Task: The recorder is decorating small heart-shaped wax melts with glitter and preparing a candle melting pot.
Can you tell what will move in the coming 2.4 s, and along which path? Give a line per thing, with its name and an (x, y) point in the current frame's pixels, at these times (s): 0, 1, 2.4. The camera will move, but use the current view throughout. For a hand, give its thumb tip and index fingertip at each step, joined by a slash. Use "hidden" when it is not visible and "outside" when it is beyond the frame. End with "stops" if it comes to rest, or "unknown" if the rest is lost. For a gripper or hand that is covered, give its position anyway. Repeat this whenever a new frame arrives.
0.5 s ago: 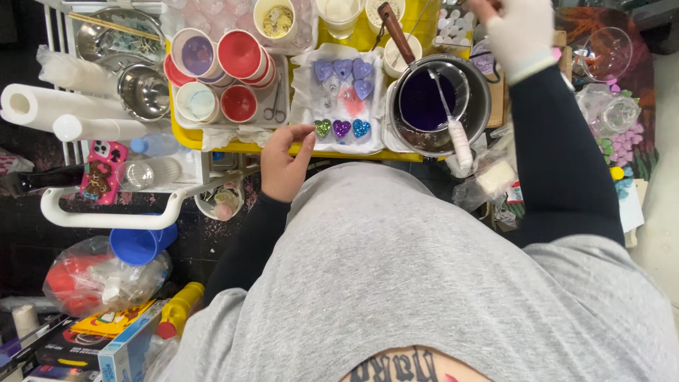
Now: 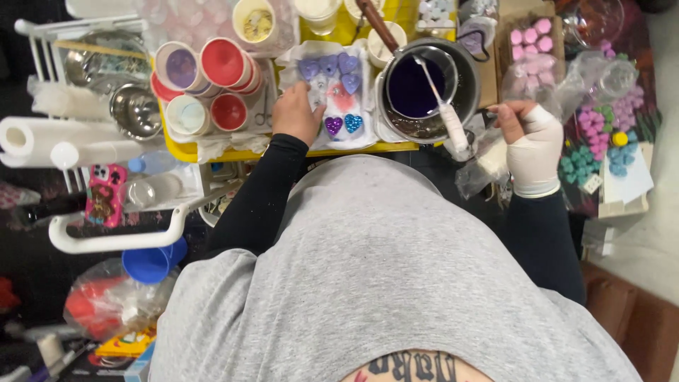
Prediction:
metal spoon with white handle: (443, 108) (468, 109) (484, 86)
small clear plastic mold: (311, 99) (335, 113) (362, 127)
left hand: (324, 107)/(308, 88) (341, 120)/(341, 98) (376, 147)/(367, 114)
right hand: (501, 109)/(498, 110) (477, 141)/(471, 114) (521, 77)/(521, 77)

